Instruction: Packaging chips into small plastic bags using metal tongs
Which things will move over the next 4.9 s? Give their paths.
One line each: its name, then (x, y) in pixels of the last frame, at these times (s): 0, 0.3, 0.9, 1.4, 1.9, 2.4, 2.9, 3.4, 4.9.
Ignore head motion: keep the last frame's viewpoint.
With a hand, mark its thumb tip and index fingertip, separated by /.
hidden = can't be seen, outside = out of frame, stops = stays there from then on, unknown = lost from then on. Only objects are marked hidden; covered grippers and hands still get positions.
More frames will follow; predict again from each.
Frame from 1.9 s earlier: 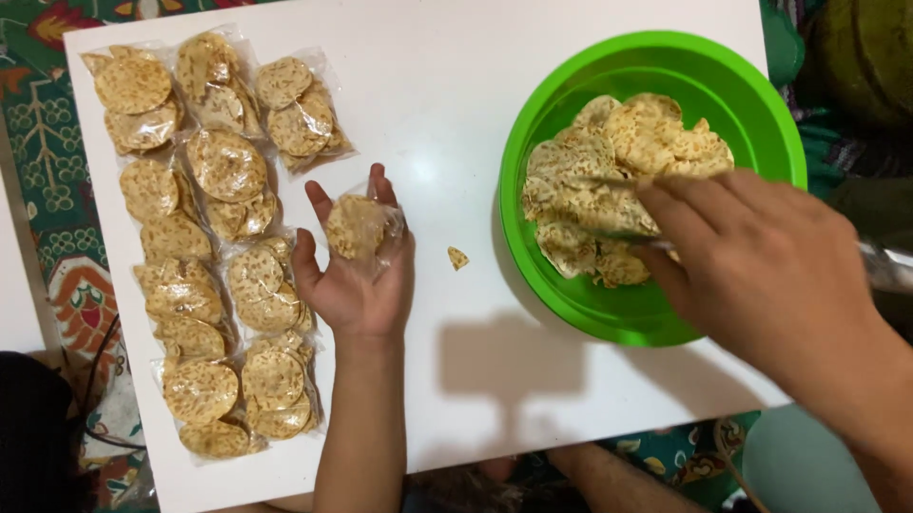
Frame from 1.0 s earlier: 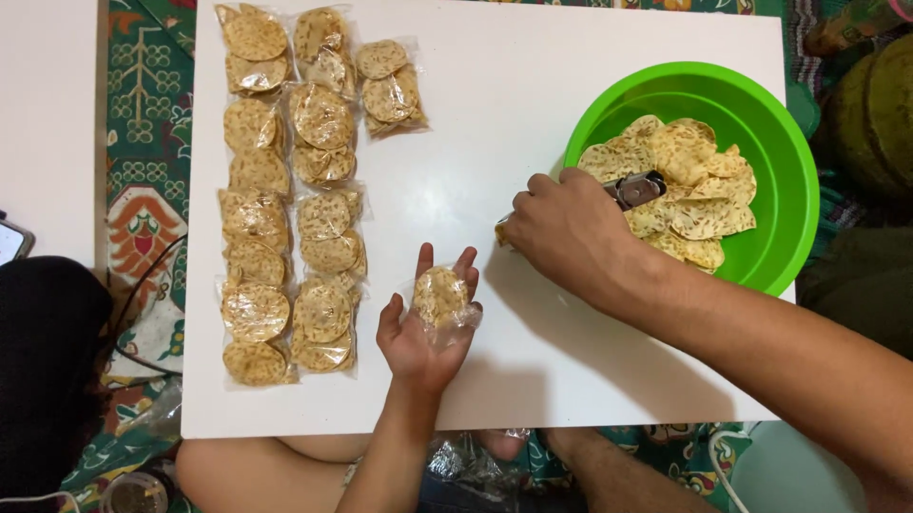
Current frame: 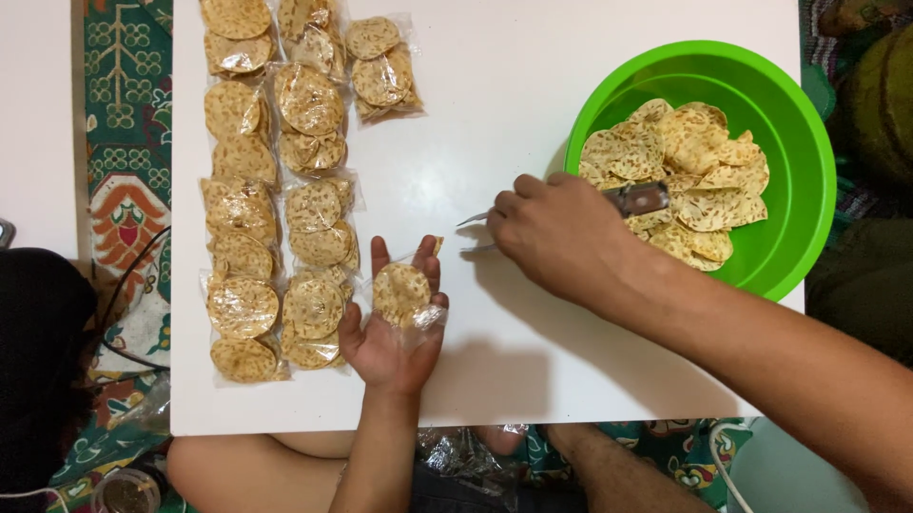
metal tongs: (585, 211) (553, 219) (553, 224) (600, 277) (641, 283) (629, 295) (621, 292) (579, 293) (553, 307)
small plastic bag with chips: (405, 298) (384, 302) (391, 299) (413, 255) (459, 248) (481, 245) (487, 245) (473, 249) (472, 306)
small triangular chip fragment: (437, 245) (437, 245) (439, 247) (462, 262) hidden hidden hidden hidden hidden
left hand: (349, 309)/(376, 239) (322, 320)/(348, 243) (332, 314)/(357, 242) (379, 245)/(372, 209) (480, 246)/(429, 206) (474, 238)/(464, 203) (510, 256)/(475, 209) (504, 276)/(517, 240) (467, 333)/(464, 320)
right hand: (514, 231)/(516, 233) (488, 239)/(484, 232) (494, 246)/(488, 233) (542, 296)/(532, 245) (563, 292)/(557, 244) (576, 285)/(556, 259) (557, 279)/(546, 254) (528, 286)/(524, 270) (517, 331)/(544, 331)

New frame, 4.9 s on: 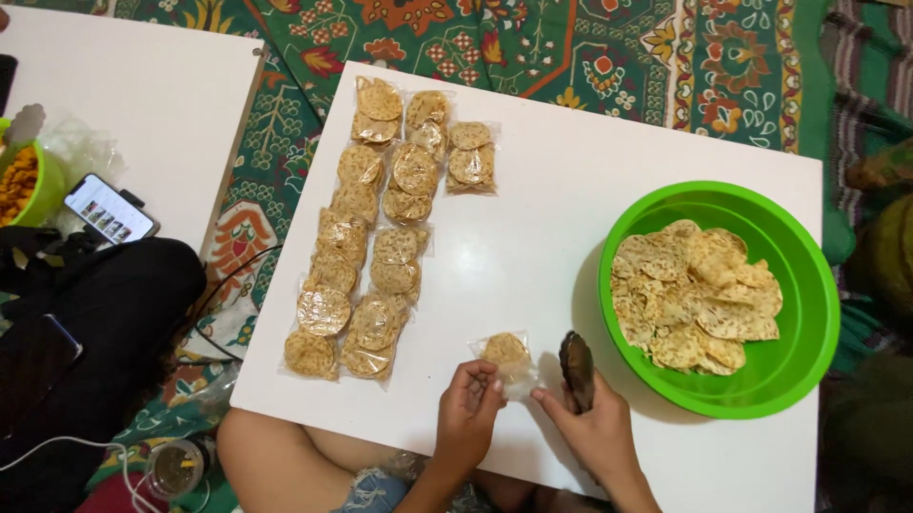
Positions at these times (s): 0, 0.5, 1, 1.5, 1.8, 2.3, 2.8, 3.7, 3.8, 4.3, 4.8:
metal tongs: (578, 378) (584, 386) (568, 373) (575, 375) (599, 379) (603, 396) (818, 420) (821, 410) (821, 404) (730, 341) (800, 280)
small plastic bag with chips: (506, 362) (516, 375) (507, 364) (519, 363) (537, 382) (505, 375) (482, 407) (482, 413) stops
left hand: (499, 383)/(498, 372) (508, 403)/(500, 403) (499, 380)/(492, 382) (501, 400)/(498, 414) (497, 396)/(499, 392) (499, 355)/(500, 322) (459, 391)/(479, 354) (460, 394)/(481, 362) stops
right hand: (542, 393)/(566, 398) (544, 386)/(555, 373) (534, 383)/(539, 367) (550, 395)/(568, 392) (565, 382)/(583, 398) (565, 423)/(583, 424) (717, 358)/(764, 411) (719, 377)/(752, 370) (722, 364)/(770, 344) (678, 318)/(695, 298) (714, 301)/(702, 273)

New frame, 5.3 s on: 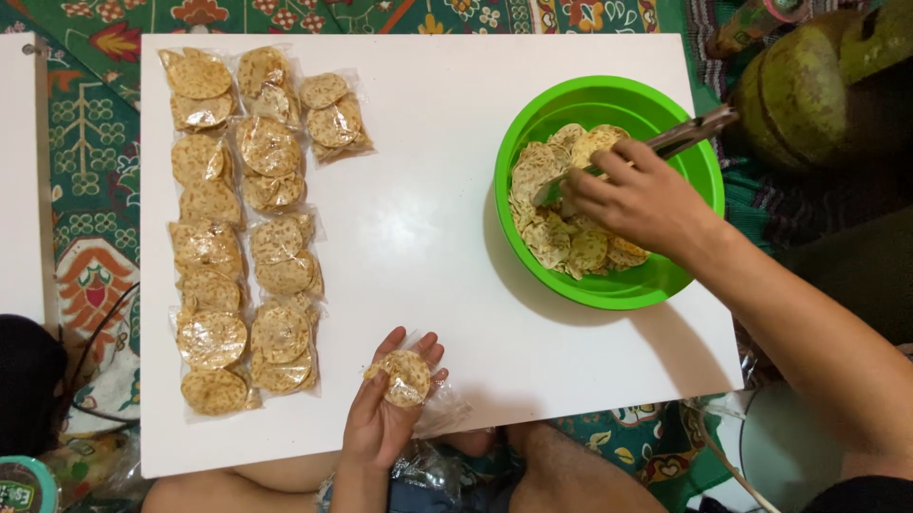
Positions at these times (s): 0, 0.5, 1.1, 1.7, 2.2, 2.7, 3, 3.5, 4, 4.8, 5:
metal tongs: (639, 154) (614, 165) (655, 183) (621, 263) (513, 366) (508, 358) (512, 357) (518, 379) (524, 382) (536, 385) (534, 386)
small plastic bag with chips: (414, 385) (413, 383) (410, 364) (413, 289) (401, 323) (400, 319) (423, 312) (429, 325) stops
broken chip piece: hidden hidden hidden (549, 260) (462, 337) (456, 330) (448, 313) hidden hidden hidden hidden
left hand: (382, 371)/(401, 333) (384, 370)/(401, 334) (381, 353)/(394, 316) (377, 282)/(363, 252) (389, 315)/(361, 286) (409, 312)/(358, 285) (459, 323)/(378, 275) (418, 318)/(401, 284) (398, 309)/(405, 282) (398, 306)/(405, 273) (406, 309)/(403, 269)
right hand: (591, 193)/(572, 188) (570, 193)/(545, 195) (593, 211)/(584, 188) (594, 286)/(591, 261) (493, 368)/(490, 350) (481, 357)/(479, 336) (477, 350)/(476, 340) (475, 352)/(479, 349) (480, 357)/(486, 353) (490, 364)/(488, 358) (492, 362)/(489, 357)

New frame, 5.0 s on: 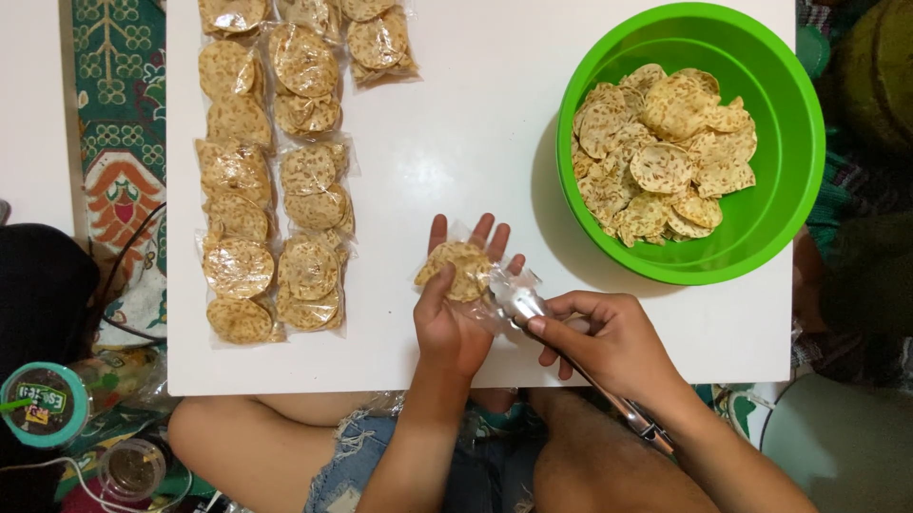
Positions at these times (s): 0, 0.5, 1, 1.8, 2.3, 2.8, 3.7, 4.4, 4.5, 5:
metal tongs: (575, 359) (577, 358) (586, 362) (668, 384) (792, 229) (795, 184) (785, 125) (749, 169) (740, 176) (767, 176)
small plastic bag with chips: (469, 276) (479, 277) (488, 274) (424, 295) (422, 313) (424, 315) stops
left hand: (445, 262)/(443, 219) (478, 267)/(461, 222) (460, 251)/(460, 217) (377, 284)/(398, 245) (372, 303)/(397, 258) (376, 307)/(400, 261) (378, 307)/(405, 260) stops
right hand: (532, 329)/(528, 322) (532, 329)/(535, 322) (545, 334)/(546, 329) (631, 388)/(608, 339) (697, 242)/(712, 190) (705, 181)/(712, 163) (688, 140)/(697, 122) (668, 199)/(664, 179) (670, 181)/(660, 170) (691, 174)/(678, 156)

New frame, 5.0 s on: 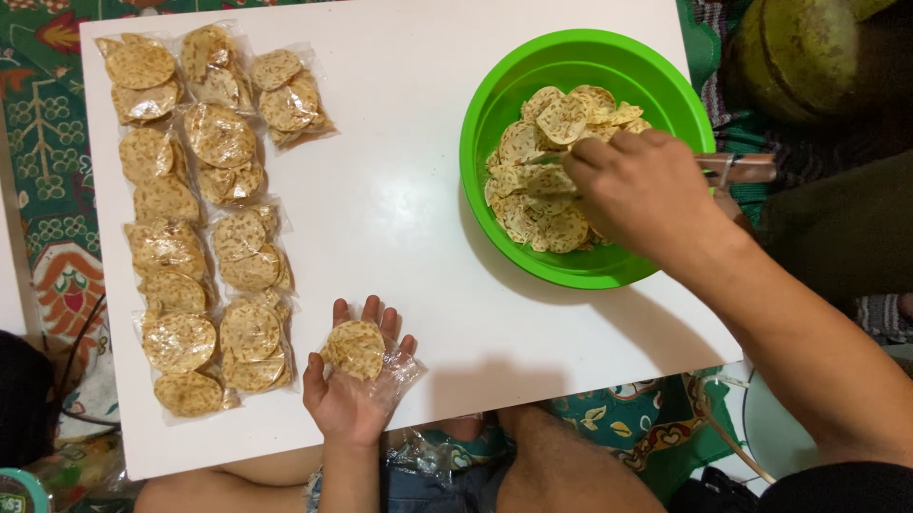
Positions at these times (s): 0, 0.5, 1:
metal tongs: (649, 172) (620, 167) (635, 209)
right hand: (585, 181)/(571, 166) (562, 174)/(563, 181) (585, 220)/(574, 196)

